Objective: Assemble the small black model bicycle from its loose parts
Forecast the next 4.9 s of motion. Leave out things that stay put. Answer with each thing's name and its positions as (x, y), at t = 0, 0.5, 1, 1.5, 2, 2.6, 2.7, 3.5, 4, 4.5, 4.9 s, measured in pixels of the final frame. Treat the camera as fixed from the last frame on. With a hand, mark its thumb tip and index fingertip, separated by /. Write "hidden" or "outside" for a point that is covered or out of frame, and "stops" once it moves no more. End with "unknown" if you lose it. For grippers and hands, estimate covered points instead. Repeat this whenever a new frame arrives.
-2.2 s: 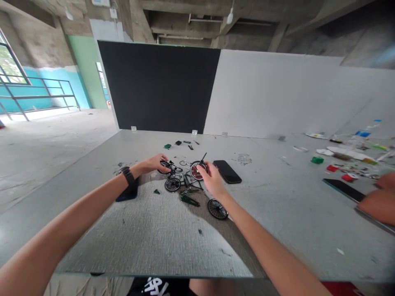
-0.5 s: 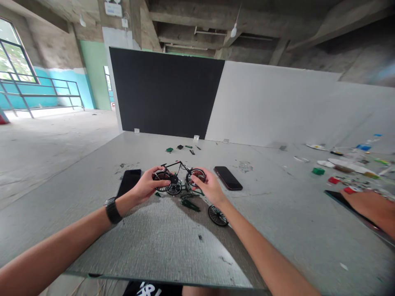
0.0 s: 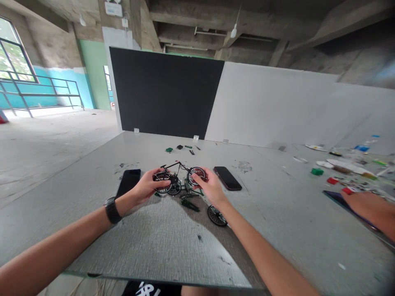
black model bicycle: (179, 176) (179, 177) (180, 181) (180, 181) (180, 182) (180, 182) (180, 182) (178, 187) (176, 190) (172, 196) (169, 200)
left hand: (171, 182)/(170, 174) (172, 182)/(171, 175) (175, 188)/(175, 180) (175, 184)/(175, 180) (176, 185)/(177, 182) (174, 181)/(177, 180) (175, 181)/(177, 181) (175, 188)/(181, 179) (173, 188)/(182, 177) (175, 203)/(181, 175) (175, 210)/(183, 174)
right hand: (192, 174)/(194, 171) (192, 174)/(193, 171) (189, 175)/(191, 170) (189, 175)/(191, 170) (189, 175)/(192, 171) (189, 176)/(193, 166) (189, 175)/(192, 166) (191, 173)/(188, 172) (190, 174)/(187, 174) (186, 177)/(183, 175) (183, 181)/(181, 175)

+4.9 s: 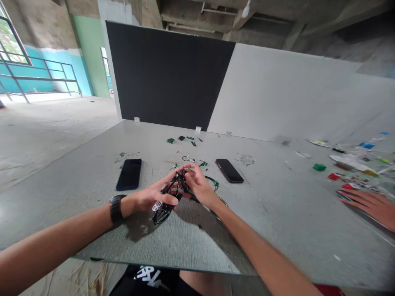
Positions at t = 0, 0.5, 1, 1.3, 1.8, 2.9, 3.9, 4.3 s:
black model bicycle: (172, 192) (171, 192) (170, 195) (169, 193) (158, 176) (154, 174) stops
left hand: (178, 203)/(186, 166) (178, 206)/(188, 167) (177, 207)/(187, 170) (176, 207)/(185, 174) (164, 186)/(172, 157) (162, 181)/(169, 154) (164, 183)/(172, 154) (164, 183)/(173, 154)
right hand: (186, 173)/(184, 167) (185, 172)/(182, 166) (184, 172)/(179, 167) (182, 173)/(178, 169) (197, 169)/(195, 168) (175, 189)/(174, 181) (178, 184)/(179, 175) (195, 179)/(190, 178)

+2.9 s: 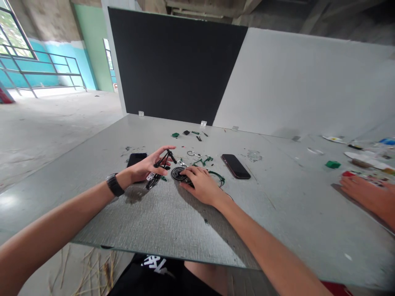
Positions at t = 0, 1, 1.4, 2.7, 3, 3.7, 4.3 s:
black model bicycle: (160, 168) (161, 170) (160, 169) (161, 169) (161, 169) (163, 171) (166, 174)
left hand: (168, 174)/(175, 148) (171, 177)/(178, 148) (170, 177)/(179, 148) (171, 177)/(179, 150) (172, 178)/(179, 149) (174, 179)/(181, 150) (175, 183)/(184, 153)
right hand: (181, 183)/(180, 175) (184, 179)/(184, 169) (201, 174)/(196, 173) (211, 166)/(206, 165) (210, 170)/(206, 168) (211, 159)/(208, 156) (206, 155)/(205, 157)

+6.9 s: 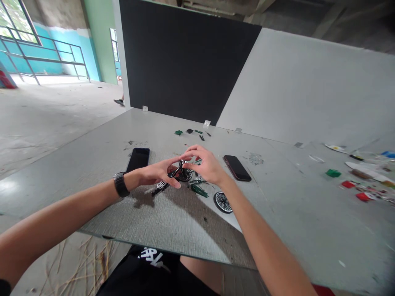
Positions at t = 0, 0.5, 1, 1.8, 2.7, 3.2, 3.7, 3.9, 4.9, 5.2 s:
black model bicycle: (170, 176) (170, 176) (170, 176) (169, 176) (163, 166) stops
black spoked model wheel: (185, 174) (185, 174) (185, 174) (185, 174) (185, 174) (185, 174) (185, 174) (185, 174) (197, 167) (196, 167)
tiny silver handlebar fitting: (183, 161) (183, 161) (182, 158) (181, 160) (174, 151) stops
left hand: (180, 187)/(192, 158) (181, 187)/(192, 158) (179, 186)/(190, 159) (180, 184)/(192, 157) (175, 174)/(184, 148) stops
right hand: (182, 165)/(180, 159) (182, 165)/(181, 159) (184, 166)/(179, 152) (183, 163)/(178, 158) (201, 171)/(199, 172) (193, 169)/(198, 175) (200, 167)/(199, 166) (196, 163)/(191, 162) (194, 174)/(194, 162) (192, 163)/(189, 167)

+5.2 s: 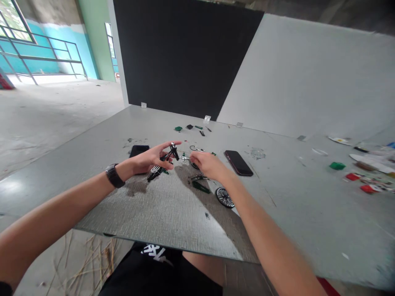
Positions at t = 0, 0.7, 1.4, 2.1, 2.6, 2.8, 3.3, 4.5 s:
right hand: (193, 159)/(190, 163) (185, 170)/(179, 171) stops

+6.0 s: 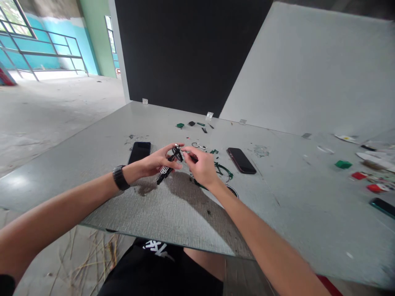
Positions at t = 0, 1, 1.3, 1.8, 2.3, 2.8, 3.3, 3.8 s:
black model bicycle: (169, 163) (171, 164) (171, 164) (171, 166) stops
left hand: (181, 168)/(185, 146) (185, 169)/(183, 143) (184, 169)/(182, 143) (186, 173)/(185, 147) (183, 173)/(188, 151) (186, 176)/(189, 152) (189, 177)/(187, 151) (186, 176)/(189, 154)

